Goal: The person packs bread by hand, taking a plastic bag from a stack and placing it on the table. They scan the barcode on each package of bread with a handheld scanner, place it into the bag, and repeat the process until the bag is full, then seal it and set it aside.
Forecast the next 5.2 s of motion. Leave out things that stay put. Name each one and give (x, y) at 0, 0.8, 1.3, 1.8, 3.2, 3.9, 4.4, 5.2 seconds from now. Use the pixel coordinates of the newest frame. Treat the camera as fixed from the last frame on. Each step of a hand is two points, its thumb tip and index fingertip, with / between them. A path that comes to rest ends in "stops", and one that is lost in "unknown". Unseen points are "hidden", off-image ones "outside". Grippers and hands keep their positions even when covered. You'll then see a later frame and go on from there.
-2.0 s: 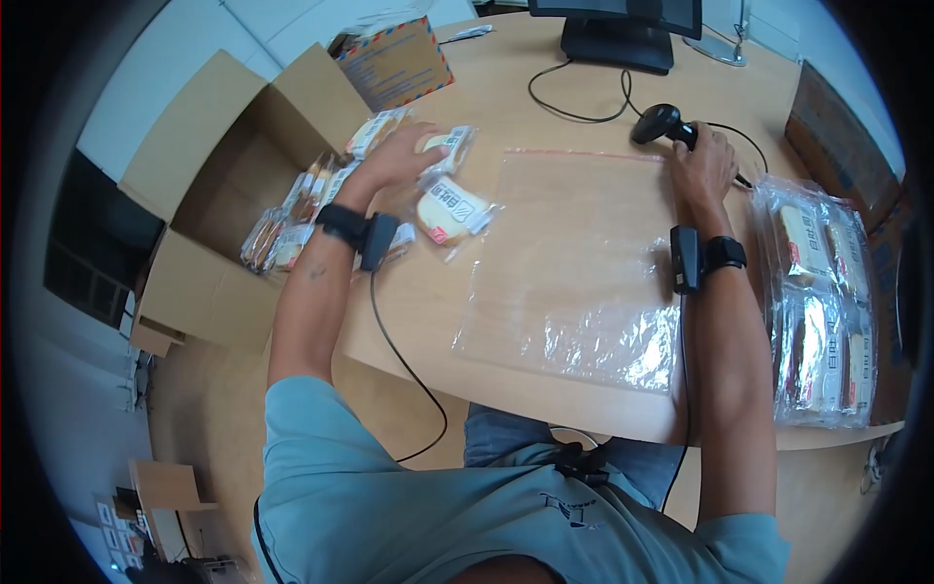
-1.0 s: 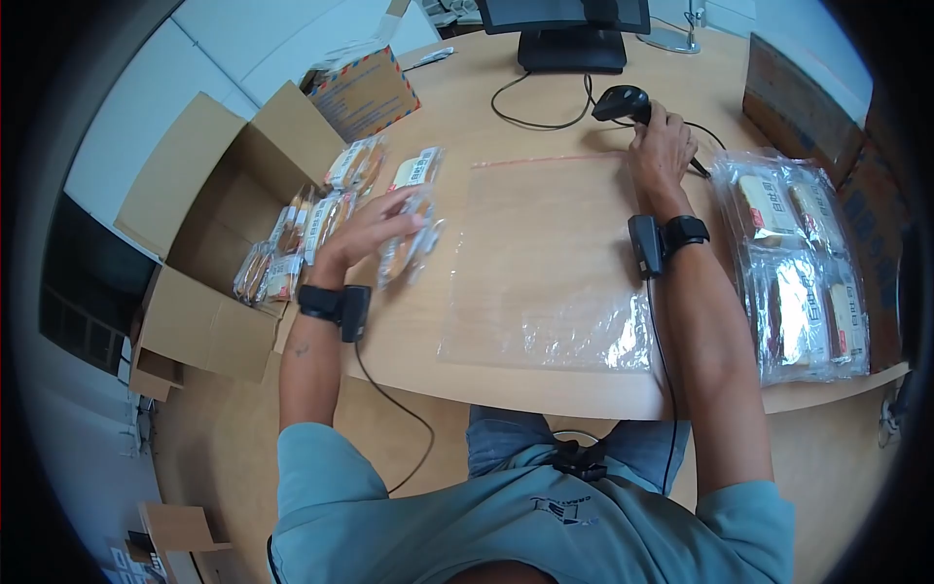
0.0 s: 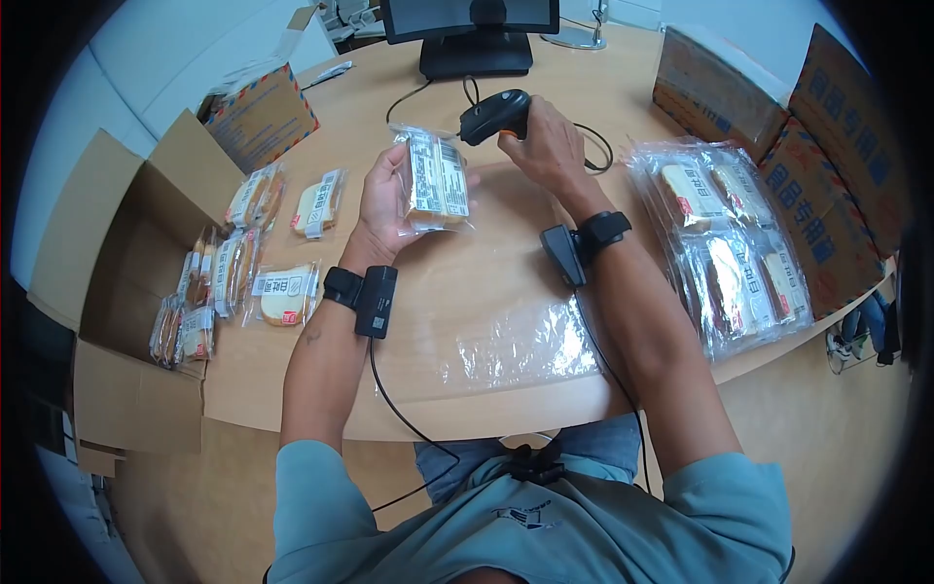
black handheld barcode scanner: (511, 115) (548, 128) (484, 150) stops
clear zip bag with red seal: (493, 277) (493, 277) (493, 277) (493, 277) (470, 291) (481, 296) (486, 295) (486, 289)
wrapped white bread slice: (433, 178) (370, 152) (416, 163) (467, 120) (424, 123) (449, 158) (424, 247) (421, 268)
left hand: (401, 144)/(447, 139) (323, 127)/(385, 116) (444, 166)/(394, 111) (389, 198)/(393, 182) (391, 199)/(397, 186) (398, 196)/(394, 176) (396, 196)/(391, 180) (362, 187)/(355, 172)
right hand: (502, 135)/(528, 117) (547, 140)/(551, 125) (456, 120)/(464, 117) (505, 107)/(497, 112) (449, 95)/(450, 94) (463, 117)/(463, 123) (408, 182)/(432, 189) (463, 165)/(455, 146)

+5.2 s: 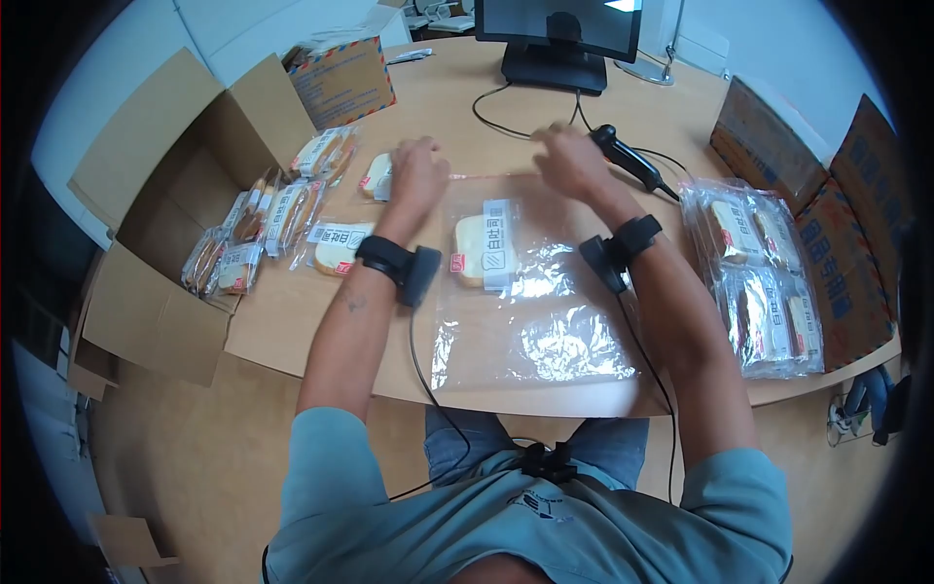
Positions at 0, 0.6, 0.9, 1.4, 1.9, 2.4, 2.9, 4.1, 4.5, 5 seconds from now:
black handheld barcode scanner: (620, 152) (615, 144) (609, 105) (583, 107) (603, 140) stops
wrapped white bread slice: (379, 177) (399, 141) (460, 130) (504, 151) (492, 131) (524, 127) (521, 113) (581, 197) (576, 210) (557, 206)
left hand: (442, 163)/(436, 148) (409, 147)/(393, 133) (419, 117)/(466, 111) (470, 123)/(513, 127) (462, 116)/(499, 114) (528, 151)/(501, 95) (474, 174)/(476, 170) (488, 188)/(481, 192) stops
right hand: (540, 163)/(535, 145) (612, 156)/(619, 150) (602, 121)/(620, 111) (577, 128)/(598, 113) (605, 156)/(612, 143) (533, 86)/(542, 97) (546, 95)/(546, 98) (587, 158)/(575, 155) (574, 171)/(564, 178) (563, 167)/(556, 168)

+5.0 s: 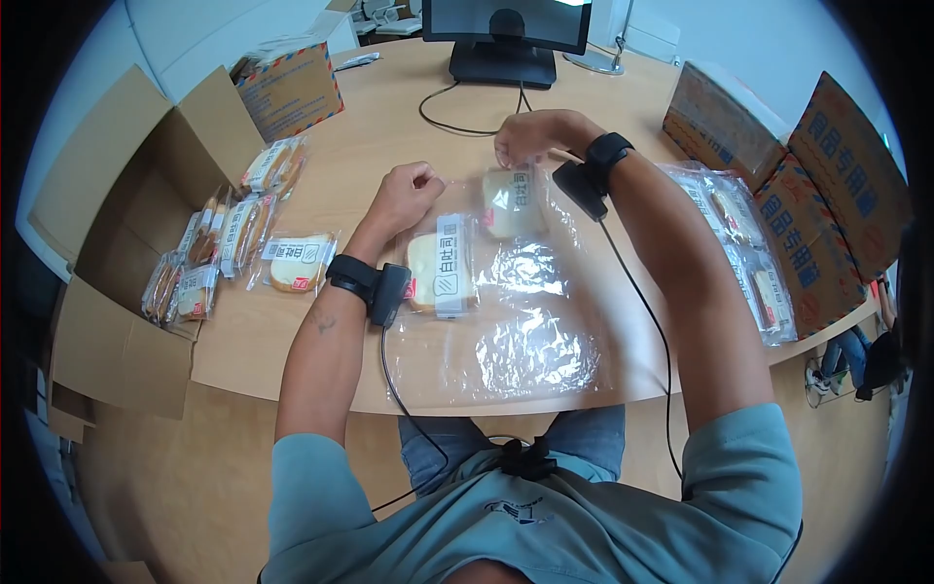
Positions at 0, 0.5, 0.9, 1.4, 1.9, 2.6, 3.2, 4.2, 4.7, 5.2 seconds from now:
black handheld barcode scanner: (553, 131) (553, 131) (553, 131) (548, 129) (561, 135) (563, 113) (526, 112) (548, 135) (543, 141) (543, 141)
wrapped white bread slice: (512, 201) (539, 228) (538, 266) stops
wrapped white bread slice: (296, 263) (296, 263) (296, 263) (296, 263) (308, 263) (344, 161) (453, 146) (444, 125) (478, 122) (465, 167)
left hand: (439, 184)/(432, 193) (440, 190)/(434, 191) (442, 197)/(434, 194) (512, 259)/(499, 218) (322, 255)/(335, 212) (317, 133)/(358, 124) (415, 110)/(465, 122) (462, 155)/(436, 94) (450, 289)/(446, 230) (461, 332)/(455, 264)
right hand: (515, 162)/(508, 163) (521, 176)/(520, 181) (525, 201)/(536, 203) (551, 131)/(562, 110) (560, 148)/(571, 136) (560, 133)/(579, 119) (516, 133)/(540, 116) (540, 103)/(557, 96) (504, 93)/(504, 103) (482, 128)/(480, 141)

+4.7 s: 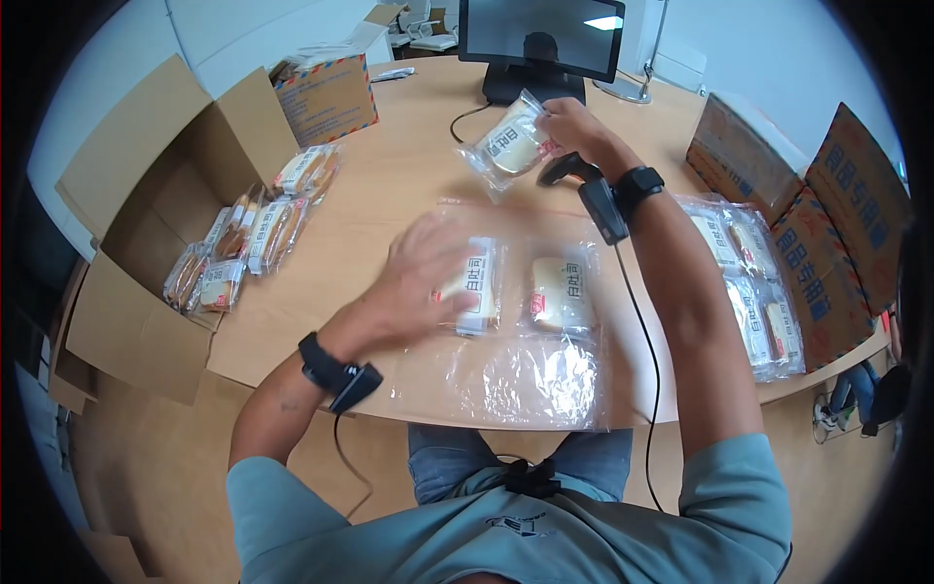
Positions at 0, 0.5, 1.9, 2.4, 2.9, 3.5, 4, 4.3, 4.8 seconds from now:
black handheld barcode scanner: (575, 168) (575, 168) (575, 168) (575, 168) (575, 168) (583, 165) (593, 125) (577, 129) (582, 159)
wrapped white bread slice: (470, 288) (470, 288) (453, 360) stops
wrapped white bread slice: (509, 146) (494, 188) (457, 255) (458, 263) stops
wrapped white bread slice: (274, 232) (274, 232) (274, 232) (274, 232) (274, 232) (341, 236) (462, 161) (487, 174) (471, 156)
left hand: (473, 305)/(474, 248) (481, 347)/(480, 281) (426, 201)/(426, 205) (424, 199)/(425, 201) (335, 190)/(320, 180) (348, 264)/(342, 215) (439, 138)/(484, 137) (471, 141)/(512, 151) (441, 127)/(496, 133)
right hand: (535, 119)/(535, 128) (513, 152)/(510, 164) (466, 216)/(466, 220) (452, 212)/(446, 211) (547, 120)/(545, 111) (582, 178)/(593, 162) (582, 143)/(603, 129) (567, 149)/(590, 134) (580, 176)/(592, 160)

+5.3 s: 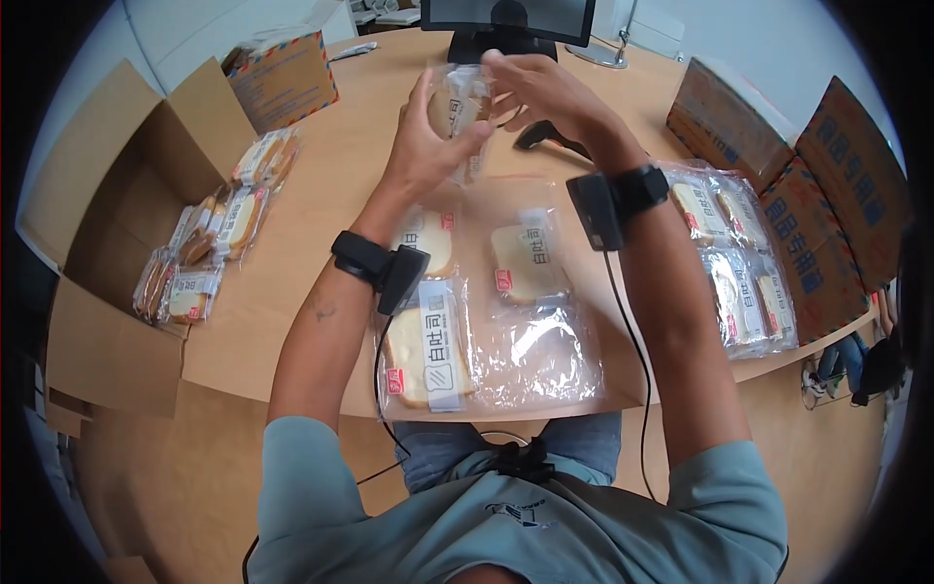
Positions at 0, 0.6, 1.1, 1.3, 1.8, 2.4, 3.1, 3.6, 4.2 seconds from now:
wrapped white bread slice: (460, 114) (483, 95) (489, 149) (496, 160) (508, 168) (511, 211) (513, 235) stops
left hand: (489, 131)/(426, 70) (457, 176)/(445, 182) (453, 182)/(448, 188) (457, 182)/(449, 187) (455, 181)/(447, 186) (447, 185)/(435, 190) (447, 182)/(437, 188) (445, 153)/(436, 168) (411, 152)/(406, 169)
right hand: (484, 59)/(481, 82) (510, 62)/(511, 71) (497, 110)/(498, 116) (511, 125)/(502, 126) (523, 132)/(514, 132) (520, 170)/(516, 174) (512, 175)/(503, 187) (455, 167)/(453, 174) (428, 215)/(425, 208)

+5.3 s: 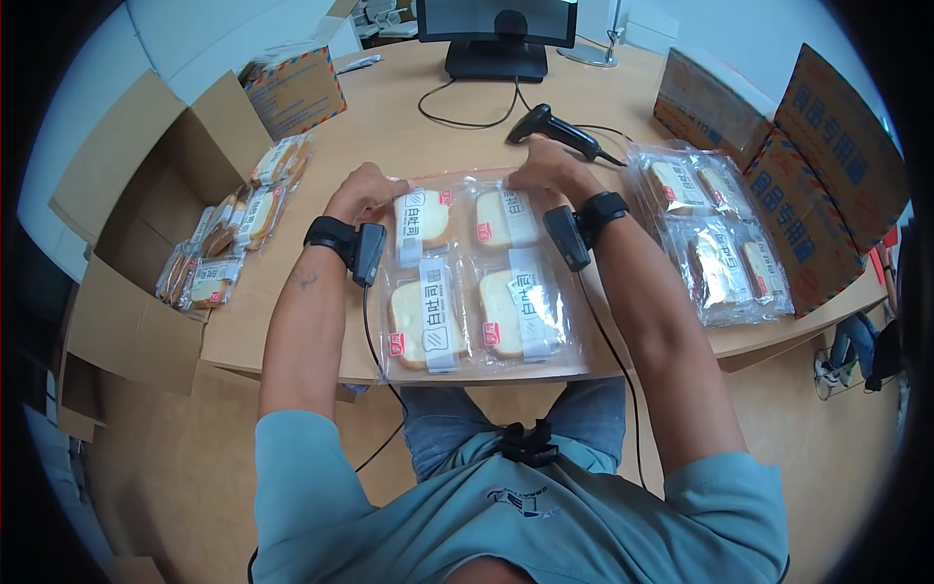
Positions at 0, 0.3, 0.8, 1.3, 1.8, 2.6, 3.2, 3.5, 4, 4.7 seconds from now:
clear zip bag with red seal: (474, 273) (477, 270) (477, 210) (656, 138) (772, 204) (726, 232) (713, 219) stops
wrapped white bread slice: (426, 317) (428, 317) (431, 302) (690, 308) (770, 268) (728, 259) (721, 246) stops
wrapped white bread slice: (518, 310) (518, 310) (566, 367) (753, 272) (826, 268) (783, 258) (766, 242) stops
wrapped white bread slice: (423, 220) (423, 219) (410, 154) (540, 29) (731, 134) (696, 185) (682, 178) stops
wrapped white bread slice: (505, 216) (504, 216) (526, 153) (683, 59) (795, 145) (747, 200) (737, 188) stops
clear zip bag with red seal: hidden hidden hidden hidden hidden hidden (707, 74) (708, 78) (708, 78) (608, 24)
left hand: (410, 187)/(382, 197) (412, 181)/(406, 184) (364, 76)/(352, 94) outside (699, 63)/(682, 71) (694, 177)/(684, 161) (555, 106)/(549, 107) (418, 140)/(422, 155) (430, 161)/(432, 175) (372, 109)/(379, 118)
right hand: (510, 183)/(535, 173) (518, 173)/(536, 181) (555, 81)/(558, 89) outside (794, 95)/(791, 98) (726, 166)/(724, 170) (732, 88)/(732, 85) (734, 85)/(740, 86) (736, 85)/(740, 85) (651, 5)/(655, 5)

